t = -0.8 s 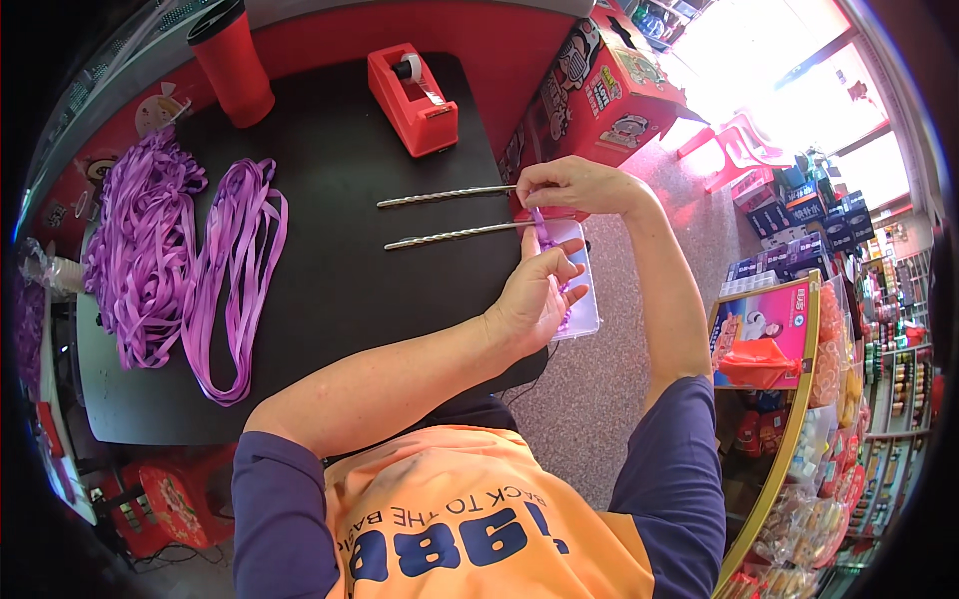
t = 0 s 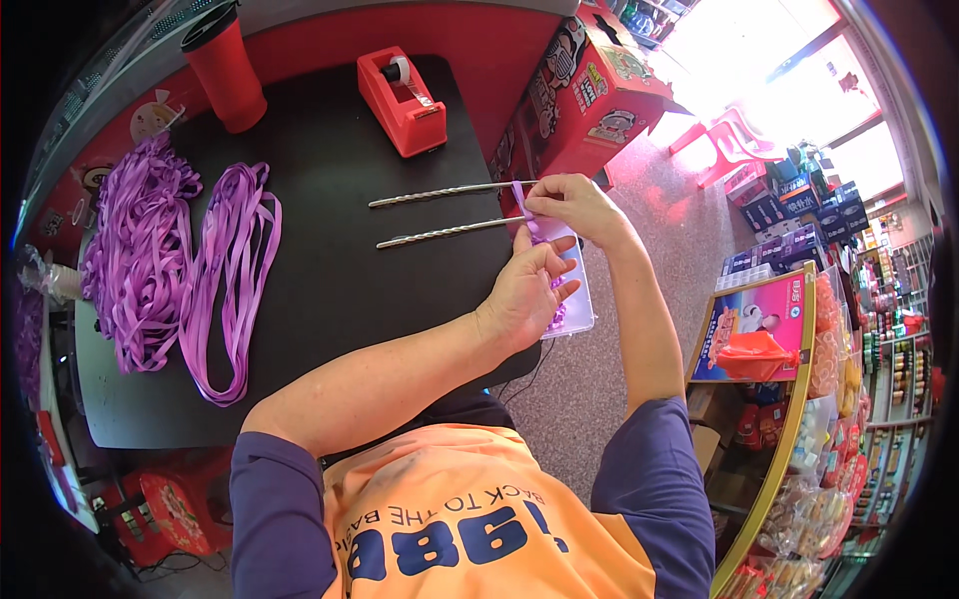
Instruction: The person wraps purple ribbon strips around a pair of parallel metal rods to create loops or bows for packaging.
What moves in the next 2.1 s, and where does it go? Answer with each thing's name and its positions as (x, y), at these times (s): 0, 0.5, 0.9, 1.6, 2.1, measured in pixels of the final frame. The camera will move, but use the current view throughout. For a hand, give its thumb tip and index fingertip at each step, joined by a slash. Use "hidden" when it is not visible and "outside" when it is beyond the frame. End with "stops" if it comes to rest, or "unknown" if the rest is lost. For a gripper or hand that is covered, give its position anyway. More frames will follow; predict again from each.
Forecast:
short purple ribbon piece: (526, 211) (528, 210) (523, 210) (531, 206) (576, 230)
left hand: (562, 261)/(548, 215) (589, 304)/(597, 255) (574, 388)/(575, 379) (568, 394)/(562, 385) (559, 397)/(551, 390)
right hand: (532, 203)/(533, 206) (522, 202)/(524, 219) (518, 186)/(515, 183) (522, 189)/(518, 187) (572, 203)/(570, 207)

